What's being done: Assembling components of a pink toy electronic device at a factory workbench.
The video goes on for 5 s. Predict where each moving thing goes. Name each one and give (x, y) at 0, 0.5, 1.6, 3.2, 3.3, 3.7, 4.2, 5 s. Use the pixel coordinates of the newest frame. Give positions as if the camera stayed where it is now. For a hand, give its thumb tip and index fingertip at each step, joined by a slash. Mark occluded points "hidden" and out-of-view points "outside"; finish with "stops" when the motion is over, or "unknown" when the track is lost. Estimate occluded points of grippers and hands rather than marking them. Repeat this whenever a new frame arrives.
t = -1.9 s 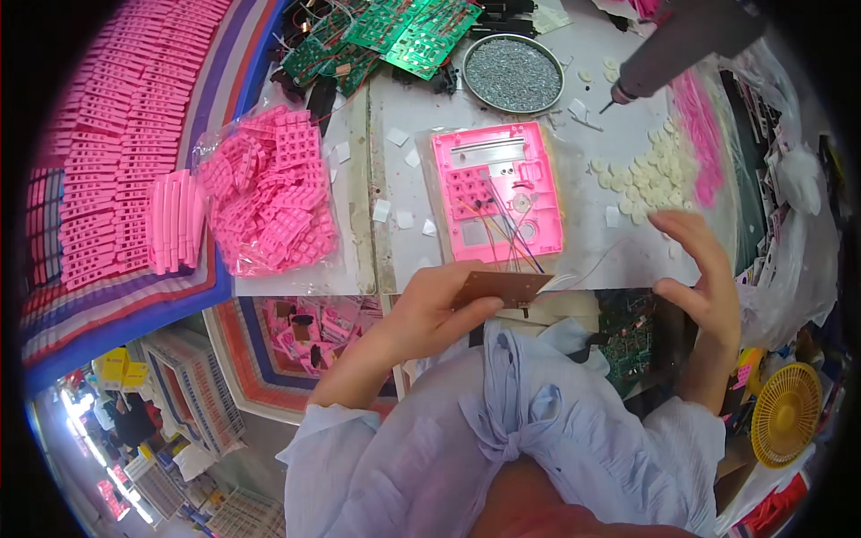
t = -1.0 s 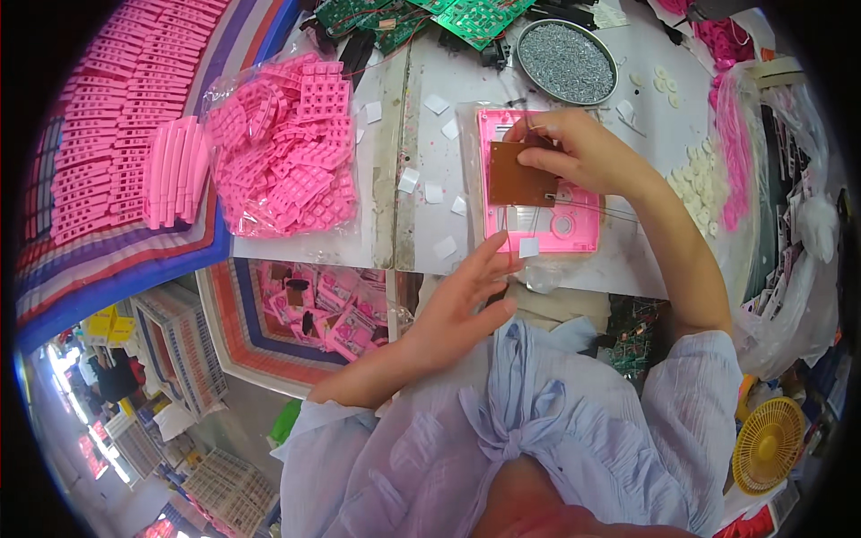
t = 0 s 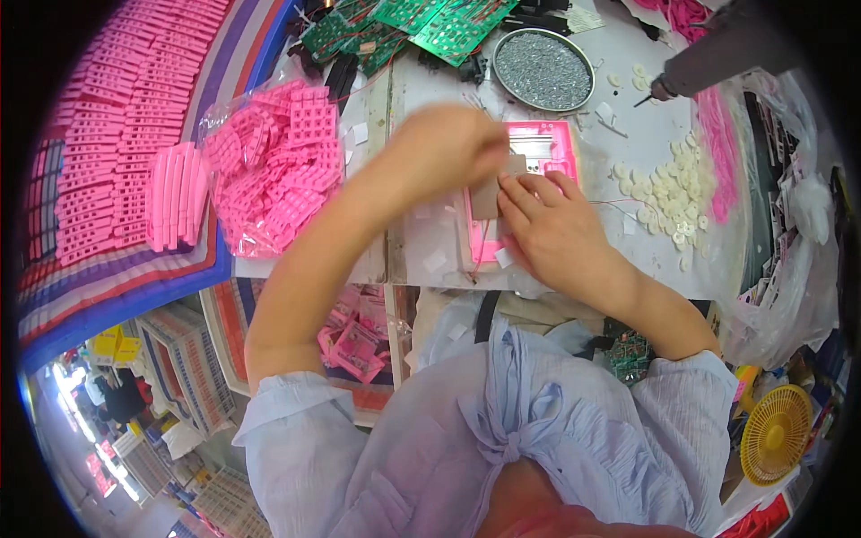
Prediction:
gray electric screwdriver: (724, 51) (724, 51) (741, 212) (696, 146) (688, 141) (629, 116) (685, 150) (644, 170)
left hand: (496, 161)/(493, 148) (524, 63)/(510, 63) (558, 228)/(549, 218) (542, 66)/(529, 63) (540, 63)/(526, 60) (492, 217)/(496, 206) (503, 209)/(503, 203) (523, 70)/(522, 71)
right hand: (516, 236)/(507, 193) (596, 133)/(602, 89) (657, 224)/(657, 140) (579, 149)/(589, 101) (570, 147)/(579, 101) (521, 131)/(536, 109) (552, 168)/(557, 106) (524, 189)/(533, 149)

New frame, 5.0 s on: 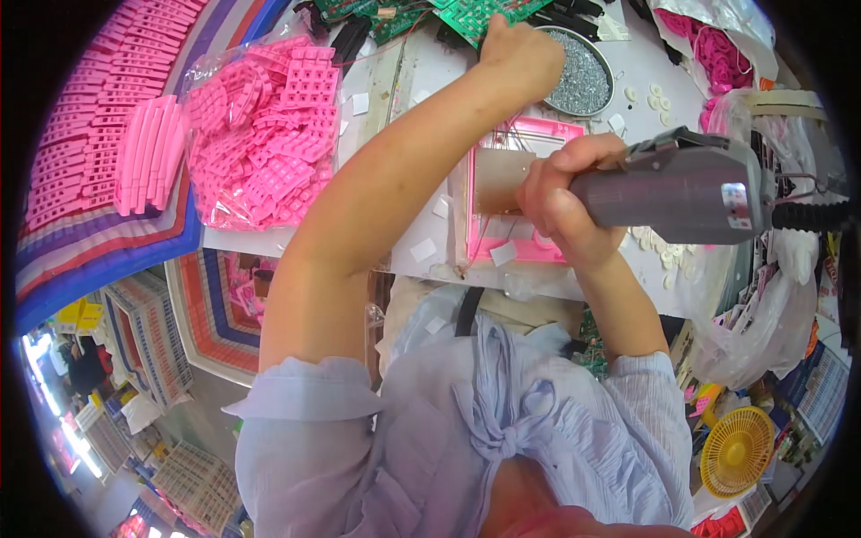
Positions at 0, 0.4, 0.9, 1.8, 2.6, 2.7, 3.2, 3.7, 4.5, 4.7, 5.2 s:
gray electric screwdriver: (662, 192) (628, 218) (693, 204) (605, 93) (680, 76) (689, 75) (735, 71) stops
left hand: (539, 65)/(537, 66) (534, 93)/(526, 86) (495, 218)/(493, 212) (498, 263)/(499, 247) (494, 228)/(493, 217) (495, 228)/(493, 216) (484, 215)/(485, 207) (487, 221)/(490, 212) (497, 221)/(497, 216) (493, 212)/(495, 209) (491, 219)/(501, 203)
right hand: (546, 192)/(562, 152) (503, 211)/(526, 190) (547, 213)/(563, 158) (479, 130)/(486, 92) (515, 207)/(511, 205) (516, 207)/(513, 205) (517, 206)/(516, 201) (515, 204)/(513, 194) (525, 229)/(527, 217) (517, 238)/(519, 228) (509, 242)/(508, 227)

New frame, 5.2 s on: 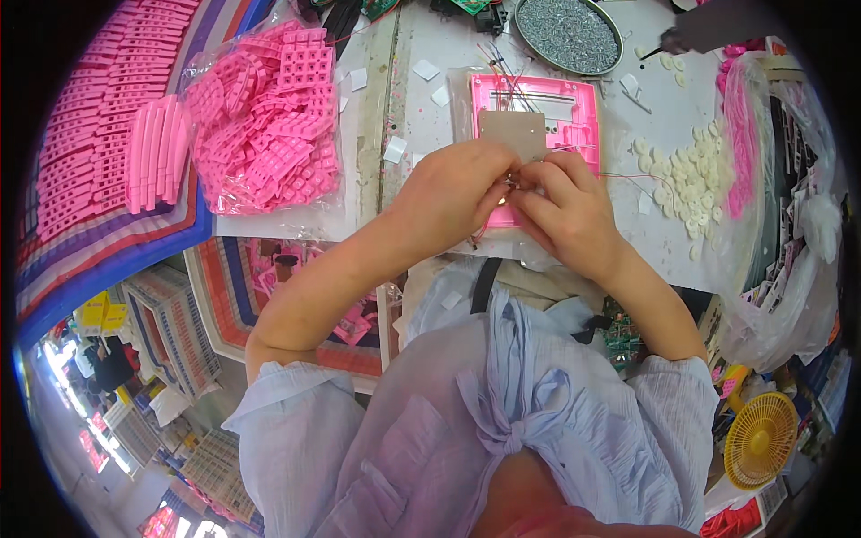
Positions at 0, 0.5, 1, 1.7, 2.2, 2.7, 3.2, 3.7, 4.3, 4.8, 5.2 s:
small copper-colored wired plate: (511, 183) (504, 193) (504, 189) (493, 186) (496, 188) stops
left hand: (503, 186)/(512, 168) (452, 129)/(436, 99) (472, 233)/(462, 210) (472, 134)/(491, 161) (526, 192)/(535, 187) (532, 240)/(544, 229) (526, 232)/(544, 222) (529, 241)/(572, 227) (512, 132)/(515, 116) (509, 88)/(492, 83) (527, 91)/(522, 84)
right hand: (524, 209)/(521, 193) (540, 227)/(520, 205) (532, 224)/(513, 193) (542, 226)/(501, 188) (558, 204)/(558, 178) (574, 236)/(575, 219) (570, 229)/(570, 214) (582, 244)/(574, 215) (526, 96)/(540, 92) (540, 106)/(543, 96) (567, 139)/(553, 116)

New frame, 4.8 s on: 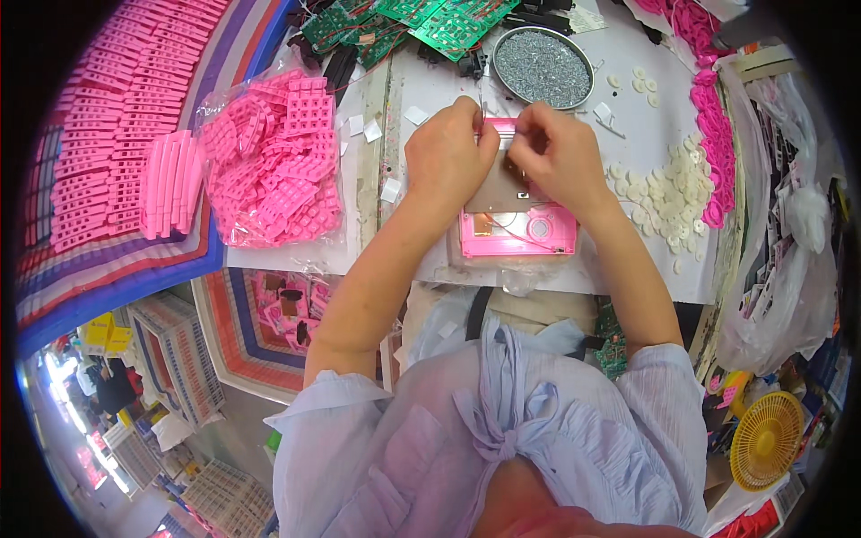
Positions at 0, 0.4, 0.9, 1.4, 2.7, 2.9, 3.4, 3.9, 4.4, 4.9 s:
left hand: (490, 128)/(475, 125) (506, 131)/(501, 124) (507, 141)/(503, 126) (508, 141)/(506, 131) (512, 153)/(513, 142) (514, 151)/(513, 141) (517, 150)/(512, 144) (509, 147)/(503, 142) (516, 146)/(511, 140) (478, 112)/(460, 107)
right hand: (518, 144)/(521, 134) (542, 172)/(528, 153) (544, 153)/(541, 140) (539, 205)/(541, 198) (535, 162)/(537, 153) (535, 165)/(535, 154) (546, 185)/(538, 175) (537, 183)/(527, 163) (539, 183)/(526, 157) (549, 181)/(538, 160)

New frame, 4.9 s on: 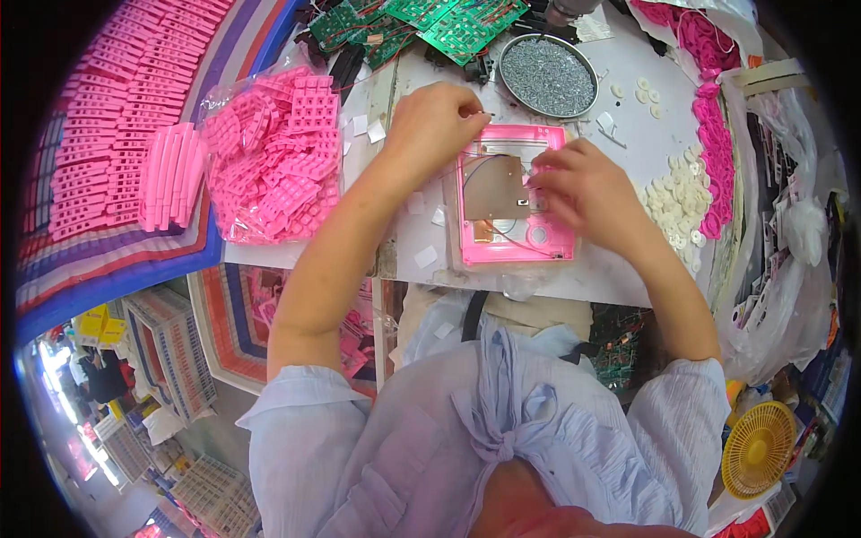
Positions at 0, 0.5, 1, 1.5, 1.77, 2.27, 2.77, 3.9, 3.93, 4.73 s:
long black plastic holder: hidden hidden hidden (579, 29) (603, 45) (523, 178) (532, 180) (501, 192) stops
left hand: (485, 117)/(467, 111) (502, 143)/(496, 136) (502, 158)/(500, 148) (500, 163)/(499, 154) (485, 162)/(482, 153) (486, 164)/(483, 155) (487, 168)/(488, 158) (499, 170)/(492, 165) stops
right hand: (552, 188)/(542, 167) (526, 141)/(517, 134) (533, 165)/(512, 138) (574, 37)/(576, 23) (626, 54)/(623, 48) (550, 172)/(557, 141) (555, 196)/(541, 147) (536, 203)/(515, 175) (536, 202)/(516, 175) (539, 198)/(528, 175)

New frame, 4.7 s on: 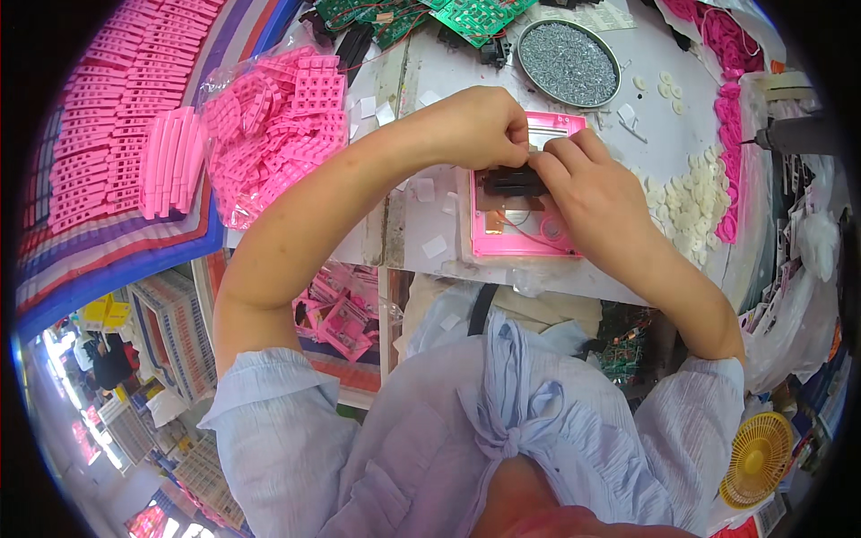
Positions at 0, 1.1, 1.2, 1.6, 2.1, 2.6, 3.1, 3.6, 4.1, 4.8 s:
gray electric screwdriver: (805, 134) (759, 203) (755, 204) (748, 187) (697, 180) (695, 209) (704, 180) (702, 191) (720, 33) (720, 33)
long black plastic holder: (515, 182) (553, 175) (554, 176) (531, 176) (526, 179) (522, 184) (532, 185) (527, 186) (537, 181) (535, 182)
left hand: (517, 160)/(509, 154) (550, 171)/(547, 161) (548, 177)/(546, 168) (527, 183)/(518, 157) (514, 201)/(506, 166) (511, 205)/(512, 163) (516, 207)/(510, 173) stops
right hand: (553, 191)/(542, 166) (749, 199)/(731, 134) (742, 208)/(723, 138) (690, 197)/(666, 131) (575, 160)/(582, 123) (530, 190)/(552, 143) (590, 168)/(578, 111) (548, 192)/(558, 123) (575, 204)/(558, 153) (575, 199)/(559, 153)

